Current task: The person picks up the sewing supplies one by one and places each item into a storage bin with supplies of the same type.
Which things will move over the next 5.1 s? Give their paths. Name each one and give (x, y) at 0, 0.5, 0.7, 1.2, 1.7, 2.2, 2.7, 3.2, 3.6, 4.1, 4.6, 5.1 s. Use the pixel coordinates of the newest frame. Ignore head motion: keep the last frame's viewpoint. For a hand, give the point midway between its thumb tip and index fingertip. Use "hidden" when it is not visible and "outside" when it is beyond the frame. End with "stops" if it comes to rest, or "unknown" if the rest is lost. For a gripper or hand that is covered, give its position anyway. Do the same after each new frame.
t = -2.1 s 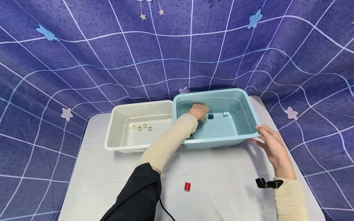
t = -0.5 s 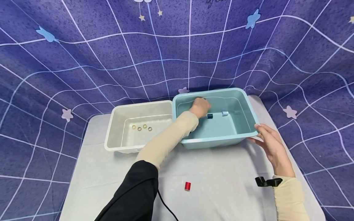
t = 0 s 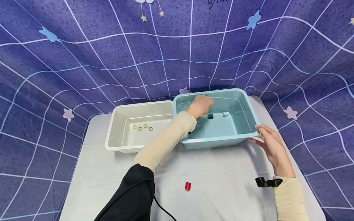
left hand: (203, 108) (205, 111) (209, 112) (215, 117) (214, 129) (211, 141) (207, 150) (199, 158) (197, 166) (193, 175) (188, 181) (187, 187)

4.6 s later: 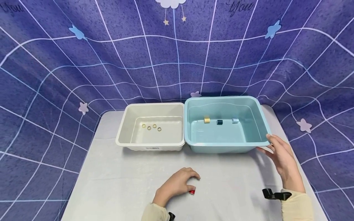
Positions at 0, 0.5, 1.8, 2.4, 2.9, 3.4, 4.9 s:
red thread spool: (192, 192) (193, 192) (191, 193) (194, 190) (196, 180) (199, 166) (217, 121)
left hand: (194, 184) (194, 189) (188, 197) (192, 193) (195, 184) (198, 169) (215, 123)

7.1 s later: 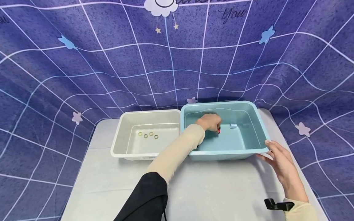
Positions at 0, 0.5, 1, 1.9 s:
red thread spool: (218, 130) hidden hidden (207, 135)
left hand: (213, 131) (209, 131) (208, 129) (206, 127)

